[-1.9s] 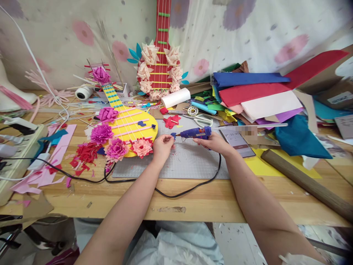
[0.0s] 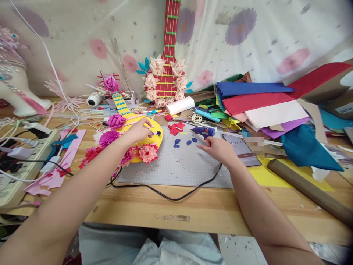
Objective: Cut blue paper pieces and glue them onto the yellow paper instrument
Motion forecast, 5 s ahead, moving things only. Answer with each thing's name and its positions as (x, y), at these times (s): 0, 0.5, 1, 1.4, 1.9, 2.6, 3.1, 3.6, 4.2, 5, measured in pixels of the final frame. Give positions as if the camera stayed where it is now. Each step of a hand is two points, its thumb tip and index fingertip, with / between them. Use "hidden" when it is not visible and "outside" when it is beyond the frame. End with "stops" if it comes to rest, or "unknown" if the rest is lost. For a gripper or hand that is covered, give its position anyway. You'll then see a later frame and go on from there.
small blue paper petal: (166, 134) (157, 134) stops
left hand: (150, 135)/(151, 127) (152, 137)/(153, 129) (154, 136)/(154, 129) (157, 133)/(155, 128) (155, 136)/(155, 126) (157, 134)/(155, 123) (165, 127)/(158, 114) (176, 146)/(174, 141) (176, 144)/(176, 144) (175, 141)/(170, 139)
right hand: (198, 146)/(210, 148) (191, 145)/(199, 151) (190, 145)/(198, 151) (191, 145)/(199, 151) (191, 145)/(199, 151) (192, 145)/(199, 151) (192, 144)/(199, 151) (201, 149)/(216, 151) (203, 137)/(210, 134) (204, 142)/(214, 142)

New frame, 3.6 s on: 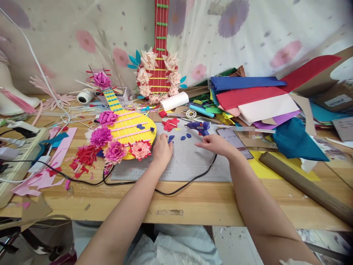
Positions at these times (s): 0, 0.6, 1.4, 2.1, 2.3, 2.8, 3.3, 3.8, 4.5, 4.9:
blue hot glue gun: (200, 127) (200, 128) (200, 128) (199, 128) (199, 128) (200, 128) (206, 127) (186, 128) (194, 128) (193, 136)
left hand: (170, 142)/(168, 137) (170, 140)/(170, 140) (169, 137)/(164, 135) (176, 141)/(176, 142) (174, 140)/(174, 141) (173, 139)/(173, 141) (173, 137)/(172, 141) (176, 139)/(176, 143) (173, 138)/(172, 140) (169, 137)/(170, 140)
right hand: (195, 144)/(210, 146) (197, 132)/(204, 130) (198, 137)/(208, 137) (177, 141)/(182, 138) (185, 143)/(190, 141) (194, 134)/(200, 135) (197, 130)/(198, 132) (176, 138)/(179, 136) (187, 134)/(190, 135) (190, 141)/(192, 143)

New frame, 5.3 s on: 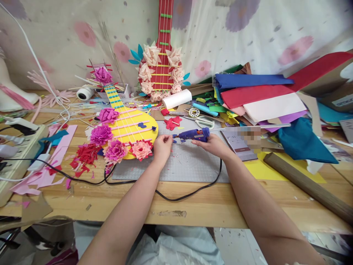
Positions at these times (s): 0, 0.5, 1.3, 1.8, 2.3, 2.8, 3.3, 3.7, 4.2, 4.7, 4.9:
blue hot glue gun: (196, 135) (196, 134) (204, 126) stops
small blue paper petal: (174, 136) (174, 136) (178, 136) (143, 123) (144, 126) (141, 126) (142, 124) (145, 128) (150, 130) (152, 130) (153, 129)
left hand: (172, 136)/(172, 139) (172, 136)/(173, 139) (177, 135)/(177, 136) (145, 123)/(144, 124) (144, 130)/(144, 131) (142, 132)/(142, 133) (143, 131)/(144, 126) (146, 131)/(142, 124) (148, 131)/(145, 126) stops
right hand: (191, 141)/(191, 139) (191, 141)/(191, 138) (198, 128)/(203, 131) (202, 134)/(212, 131) (168, 133)/(171, 129) (147, 130)/(145, 122) (146, 130)/(146, 122) (153, 125)/(152, 118) (155, 129)/(153, 123) stops

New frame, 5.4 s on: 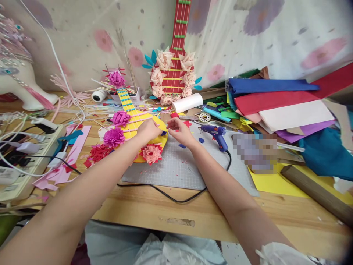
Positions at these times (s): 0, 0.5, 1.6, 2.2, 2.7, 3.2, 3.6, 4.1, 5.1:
blue hot glue gun: (216, 132) (216, 132) (216, 132) (216, 132) (216, 132) (216, 132) (216, 132) (216, 132) (206, 141)
left hand: (161, 133)/(157, 129) (161, 131)/(157, 130) (160, 128)/(157, 128) (161, 127)/(158, 127) (162, 123)/(158, 122) (185, 134)/(187, 130) (181, 147)/(180, 143) (180, 147)/(180, 144) (179, 145)/(175, 142)
right hand: (170, 131)/(168, 125) (167, 136)/(166, 127) (165, 135)/(162, 127) (165, 136)/(163, 127) (166, 135)/(165, 126) (197, 142)/(193, 141) (204, 147)/(200, 144) (227, 152)/(227, 152) (201, 146)/(204, 151)

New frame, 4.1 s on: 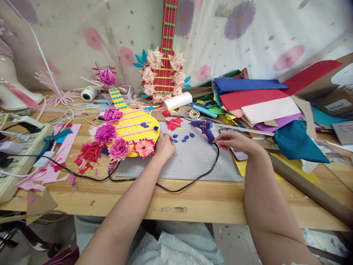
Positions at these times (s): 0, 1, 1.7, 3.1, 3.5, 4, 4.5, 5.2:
blue hot glue gun: (204, 127) (195, 134) (194, 136) (201, 126) stops
small blue paper petal: (174, 141) (172, 138) (172, 138) (176, 133) (173, 131) (171, 123) (161, 129) (156, 130)
left hand: (172, 142)/(172, 140) (171, 140)/(167, 138) (171, 140)/(167, 138) (174, 133)/(172, 132) (172, 131)/(172, 132) (171, 128)/(168, 125) (156, 132)/(160, 120) (153, 130)/(156, 122)
right hand: (214, 144)/(214, 144) (191, 139)/(194, 144) (190, 141)/(195, 145) (198, 130)/(206, 131) (179, 132)/(182, 132) (169, 122)/(172, 125) (158, 131)/(164, 129) (155, 130)/(158, 130)

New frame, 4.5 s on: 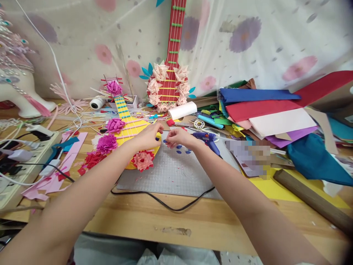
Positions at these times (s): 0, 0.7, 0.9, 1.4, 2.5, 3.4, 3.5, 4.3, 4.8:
small blue paper petal: (165, 141) (160, 141) stops
left hand: (160, 143)/(164, 132) (157, 141)/(160, 132) (157, 141)/(160, 132) (152, 135)/(151, 125) (148, 134)/(149, 124) (159, 142)/(163, 133) (159, 142)/(163, 132) (158, 141)/(164, 132) (154, 142)/(160, 129)
right hand: (162, 142)/(168, 140) (159, 141)/(162, 141) (159, 141)/(160, 141) (163, 142)/(165, 137) (160, 142)/(159, 136) (161, 139)/(162, 133) (161, 138)/(163, 133) (173, 145)/(174, 141) (162, 142)/(165, 138)

